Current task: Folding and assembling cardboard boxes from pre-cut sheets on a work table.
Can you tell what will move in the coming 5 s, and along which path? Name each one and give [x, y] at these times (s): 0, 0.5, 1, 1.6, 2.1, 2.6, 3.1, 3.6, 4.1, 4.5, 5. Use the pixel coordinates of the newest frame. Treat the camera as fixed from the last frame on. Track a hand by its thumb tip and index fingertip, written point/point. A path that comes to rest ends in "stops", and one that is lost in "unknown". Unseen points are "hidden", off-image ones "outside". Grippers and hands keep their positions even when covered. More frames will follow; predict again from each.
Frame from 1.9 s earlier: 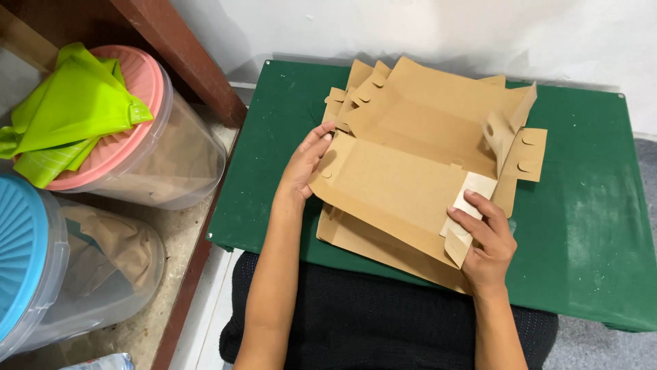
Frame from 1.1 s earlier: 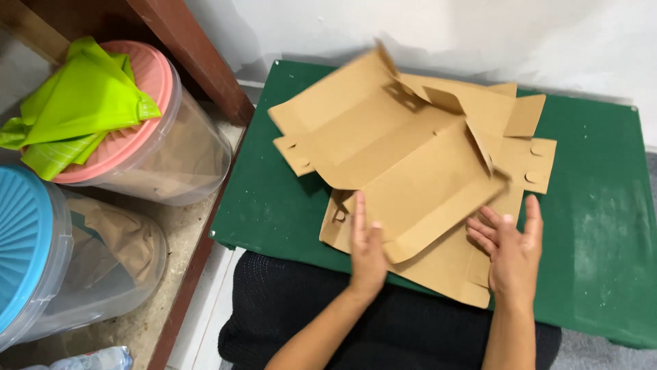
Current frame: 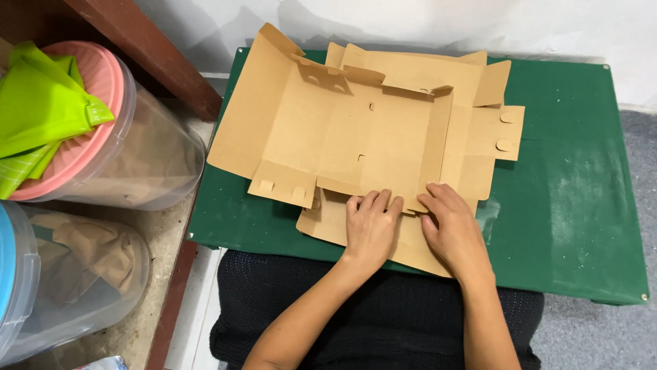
left hand: [395, 209]/[399, 202] [413, 214]/[416, 208] [414, 216]/[418, 206] [414, 218]/[417, 208] [401, 211]/[401, 204] [396, 198]/[390, 197] [378, 182]/[387, 163] [410, 220]/[404, 188] [410, 221]/[402, 191] [411, 221]/[401, 191] [406, 221]/[395, 189]
right hand: [425, 216]/[418, 197] [427, 202]/[438, 179] [423, 211]/[422, 206] [420, 214]/[424, 206] [427, 211]/[433, 196] [421, 203]/[434, 199] [423, 189]/[434, 191] [419, 198]/[419, 190] [416, 216]/[413, 193] [412, 220]/[411, 194] [411, 218]/[409, 192]

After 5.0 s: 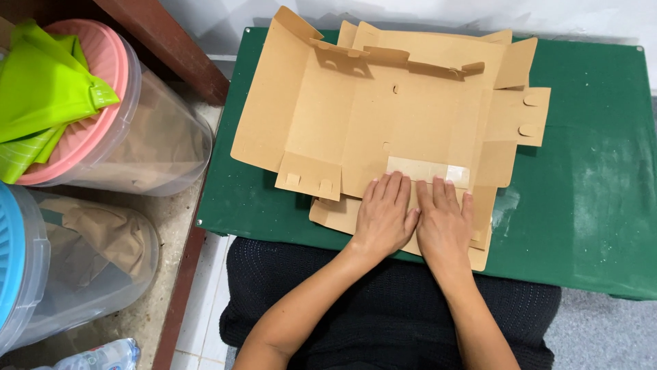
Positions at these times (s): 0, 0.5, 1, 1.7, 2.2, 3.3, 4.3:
brown pre-cut cardboard box sheet: [359, 117] [359, 119] [358, 118] [368, 121] [383, 124] [407, 112] [409, 109]
left hand: [418, 211]/[407, 178] [419, 206]/[404, 178] [416, 208]/[412, 179] [390, 195]/[395, 182] [378, 195]/[380, 191] [394, 192]/[387, 157] [411, 198]/[405, 172]
right hand: [422, 208]/[421, 182] [417, 207]/[429, 182] [421, 200]/[418, 181] [436, 191]/[434, 181] [440, 195]/[451, 181] [424, 178]/[422, 176] [413, 189]/[410, 174]

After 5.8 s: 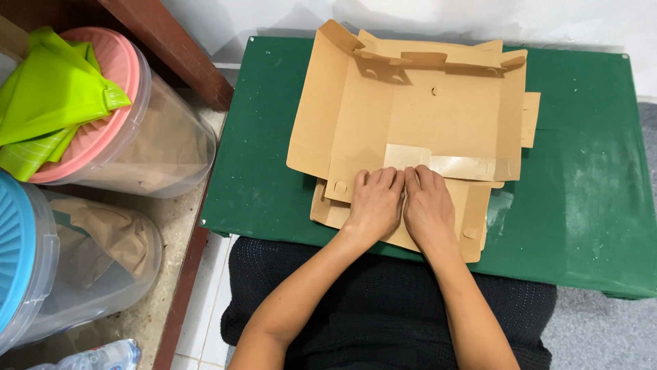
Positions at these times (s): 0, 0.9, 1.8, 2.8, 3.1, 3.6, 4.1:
brown pre-cut cardboard box sheet: [406, 113] [440, 124] [440, 121] stops
left hand: [398, 197]/[402, 174] [378, 172]/[368, 123] [390, 190]/[391, 177] [389, 196]/[391, 180] stops
right hand: [412, 188]/[407, 171] [427, 196]/[442, 182] [400, 194]/[403, 180] [398, 194]/[395, 181] [397, 189]/[396, 178] [399, 195]/[398, 178] [401, 181]/[400, 170]

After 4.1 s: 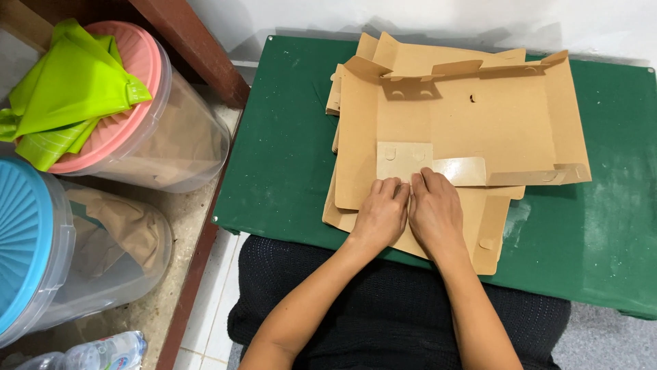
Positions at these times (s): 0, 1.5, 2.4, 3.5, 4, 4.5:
brown pre-cut cardboard box sheet: [459, 124] [463, 129] [486, 123] stops
left hand: [404, 205]/[407, 187] [390, 202]/[391, 184] [378, 174]/[378, 161] [394, 207]/[390, 186] [393, 208]/[390, 182] [396, 209]/[385, 183]
right hand: [414, 188]/[414, 176] [410, 207]/[417, 186] [429, 197]/[437, 183] [403, 207]/[399, 186] stops

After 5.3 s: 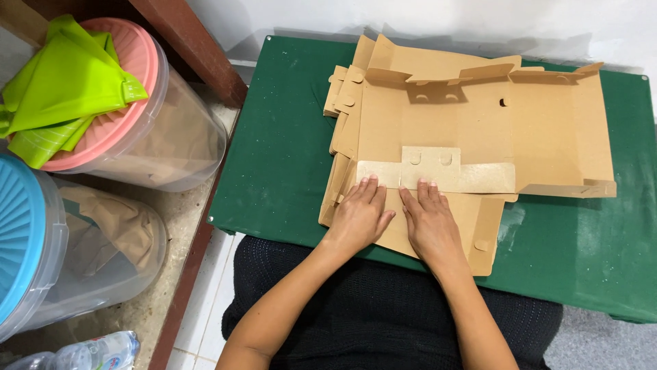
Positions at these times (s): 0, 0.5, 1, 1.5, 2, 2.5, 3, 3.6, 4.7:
brown pre-cut cardboard box sheet: [485, 129] [485, 130] [484, 129] [485, 131] [475, 123] [477, 104] [426, 106] [417, 123] [418, 121]
left hand: [395, 212]/[385, 186] [394, 212]/[385, 187] [393, 213]/[381, 190] [372, 113]/[369, 98] [353, 91]/[355, 91] [357, 99]/[350, 105] [313, 162]/[309, 159] [349, 203]/[338, 184] [394, 147]/[394, 140]
right hand: [403, 207]/[400, 189] [398, 208]/[397, 189] [396, 203]/[400, 185] [394, 198]/[399, 192] [390, 204]/[403, 186] [404, 207]/[431, 181] [406, 226]/[446, 183] [453, 217]/[483, 188] [345, 232]/[345, 216]

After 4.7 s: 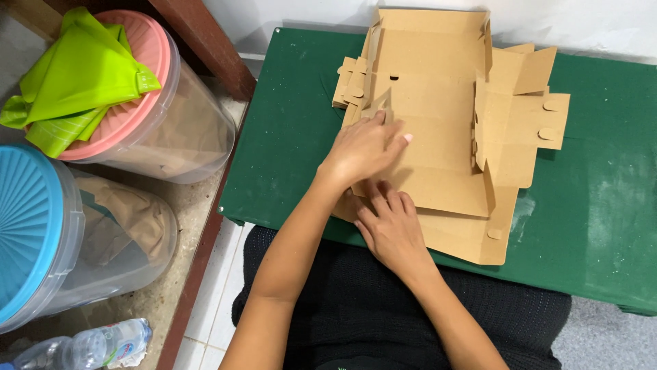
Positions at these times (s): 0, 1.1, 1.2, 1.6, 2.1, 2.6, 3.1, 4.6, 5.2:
brown pre-cut cardboard box sheet: [428, 111] [436, 110] [434, 110] [434, 106] [443, 105] [443, 106] [442, 103] [441, 111] [444, 110]
left hand: [404, 137]/[404, 130] [335, 147]/[346, 137] [341, 148]/[356, 140] [380, 154]/[372, 140] [377, 152]/[368, 142] [369, 145]/[363, 151] [366, 142]/[359, 157] [378, 152]/[380, 151] [359, 151]/[358, 132]
right hand: [354, 222]/[354, 206] [379, 191]/[382, 180] [375, 191]/[380, 178] [380, 195]/[380, 183] [534, 129]/[528, 144] [583, 166]/[565, 144] [543, 167]/[551, 154] [554, 199]/[563, 189] [370, 177]/[380, 165]

